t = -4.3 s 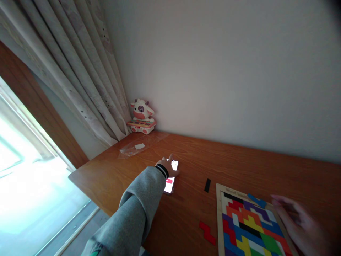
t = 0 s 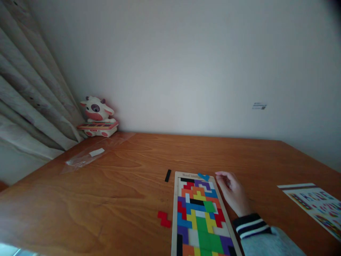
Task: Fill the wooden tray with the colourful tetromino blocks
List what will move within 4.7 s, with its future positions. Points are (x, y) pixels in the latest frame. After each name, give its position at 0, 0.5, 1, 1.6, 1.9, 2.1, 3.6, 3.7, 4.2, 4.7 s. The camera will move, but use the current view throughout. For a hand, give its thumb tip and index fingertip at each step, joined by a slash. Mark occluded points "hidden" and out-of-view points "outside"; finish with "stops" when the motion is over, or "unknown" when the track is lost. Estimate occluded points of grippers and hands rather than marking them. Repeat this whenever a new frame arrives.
wooden puzzle tray: (200, 213) (199, 209) (186, 187) (182, 189) stops
red Z-shaped block: (164, 219) (164, 219) (163, 194) (163, 172) (161, 171) (160, 170) (142, 162) stops
blue block: (204, 177) (201, 176) hidden hidden hidden hidden hidden hidden (160, 166) (137, 163)
green square block: (209, 206) (209, 206) (194, 173) (196, 175) (193, 179) hidden (184, 171) (178, 172) (161, 165) (140, 161)
bunch of colourful blocks: (200, 215) (199, 211) (185, 188) (182, 190) stops
right hand: (218, 176)/(217, 175) (211, 225)/(199, 183) (191, 176)/(188, 168) (196, 178)/(194, 171) (197, 177)/(194, 172) (193, 182)/(193, 169) (187, 177)/(183, 170) (182, 174)/(180, 170) (190, 173)/(187, 170) (215, 174)/(216, 171)

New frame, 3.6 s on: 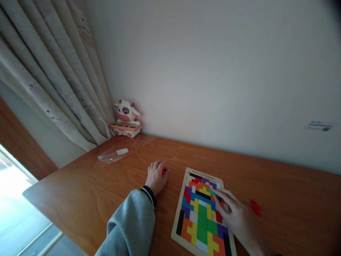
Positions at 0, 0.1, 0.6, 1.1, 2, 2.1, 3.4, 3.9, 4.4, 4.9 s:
wooden puzzle tray: (204, 210) (204, 210) (204, 210) (204, 210) (204, 210) (204, 210) (204, 210) (204, 210) (204, 210) (207, 194)
red Z-shaped block: (256, 208) (256, 208) (256, 208) (253, 202) (237, 195) (237, 195) (173, 167) (166, 166) (160, 165) (160, 165)
blue block: hidden hidden (184, 180) (158, 170) stops
green square block: (212, 193) (205, 191) (184, 179) (161, 168) stops
bunch of colourful blocks: (204, 211) (204, 211) (204, 211) (204, 211) (204, 211) (204, 211) (204, 211) (204, 211) (204, 211) (206, 194)
left hand: (168, 171)/(167, 162) (179, 180)/(181, 170) (181, 180)/(184, 179) (162, 168)/(158, 164) (198, 215)/(203, 199) (201, 212)/(203, 197) (170, 170)/(171, 167) (167, 172)/(167, 165) (193, 202)/(194, 185) (190, 187)/(188, 179)
right hand: (216, 201)/(211, 191) (210, 197)/(206, 189) (221, 198)/(217, 193) (251, 206)/(251, 201) (236, 197)/(237, 195) (237, 197)/(237, 192) unknown

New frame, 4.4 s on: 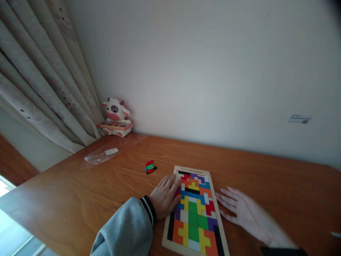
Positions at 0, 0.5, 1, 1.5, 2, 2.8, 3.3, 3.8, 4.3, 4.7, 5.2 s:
wooden puzzle tray: (193, 206) (195, 189) (198, 183) (167, 187) (174, 164) (215, 197) (213, 196) (210, 195) (193, 194) (202, 200) (211, 200)
bunch of colourful blocks: (193, 208) (194, 189) (196, 183) (146, 177) (153, 187) (162, 176) (162, 180) (162, 180) (159, 178) (162, 179) (156, 174)
left hand: (181, 197)/(182, 181) (179, 183)/(178, 175) (169, 173)/(172, 169) (134, 160)/(138, 160) (138, 162)/(143, 164) (173, 197)/(178, 186) (140, 168)/(133, 159) (146, 188)/(148, 167) (155, 194)/(154, 172) (158, 183)/(157, 170) (180, 186)/(181, 176)
right hand: (228, 189)/(221, 190) (230, 193)/(214, 181) (208, 191)/(214, 174) (149, 195)/(142, 183) (167, 178)/(164, 172) (237, 205)/(235, 199) unknown

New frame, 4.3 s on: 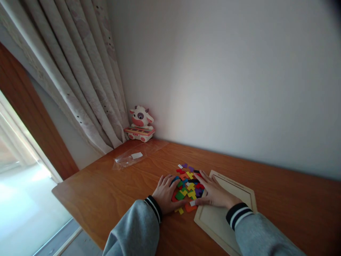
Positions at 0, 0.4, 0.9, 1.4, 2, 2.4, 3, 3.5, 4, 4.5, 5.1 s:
wooden puzzle tray: (226, 210) (241, 220) (251, 222) (259, 226) (247, 223) (248, 225) (246, 226) (246, 226) (246, 226) (243, 216) (241, 213)
bunch of colourful blocks: (186, 187) (192, 189) (189, 183) (195, 182) (199, 186) stops
orange U-shaped block: hidden hidden hidden hidden hidden hidden (201, 194) (222, 213) (257, 210) (231, 220) (225, 230)
left hand: (185, 204)/(181, 180) (188, 192)/(185, 179) (212, 200)/(212, 189) (202, 195)/(204, 191) (202, 194)/(202, 191) (206, 200)/(204, 189) (201, 200)/(209, 190) (227, 218)/(225, 199) (241, 255)/(237, 219) (218, 213)/(227, 209) (217, 218)/(229, 216)
right hand: (196, 204)/(196, 174) (210, 217)/(208, 192) (220, 219)/(218, 201) (227, 232)/(227, 210) (222, 233)/(219, 208) (229, 235)/(226, 205) (231, 228)/(227, 206) (230, 230)/(226, 215) (256, 211)/(253, 209) (234, 217)/(229, 214) (235, 254)/(227, 231)

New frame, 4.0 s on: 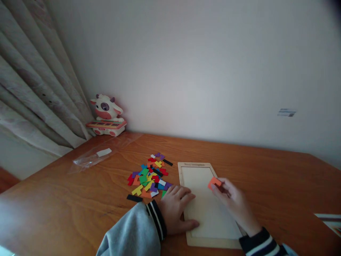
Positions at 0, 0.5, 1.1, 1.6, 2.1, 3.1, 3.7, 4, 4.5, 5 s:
wooden puzzle tray: (204, 201) (202, 192) stops
orange U-shaped block: (215, 183) (194, 198) (189, 208) (189, 213) stops
orange T-shaped block: hidden hidden hidden hidden hidden hidden (162, 171) (194, 198) (194, 200) (194, 206)
left hand: (199, 226)/(197, 196) (182, 195)/(191, 189) (181, 199)/(191, 195) (181, 199)/(190, 195) (158, 174)/(159, 168) (160, 172)/(162, 170) (166, 173)/(167, 171) (189, 201)/(193, 196) (188, 202)/(194, 197) (190, 206)/(194, 205)
right hand: (212, 185)/(211, 184) (195, 195)/(192, 194) (194, 227)/(189, 209) (193, 223)/(189, 215) (194, 217)/(188, 209) (195, 212)/(190, 208) (197, 206)/(193, 202) (195, 204)/(191, 195) (197, 199)/(195, 198) (197, 201)/(195, 204)

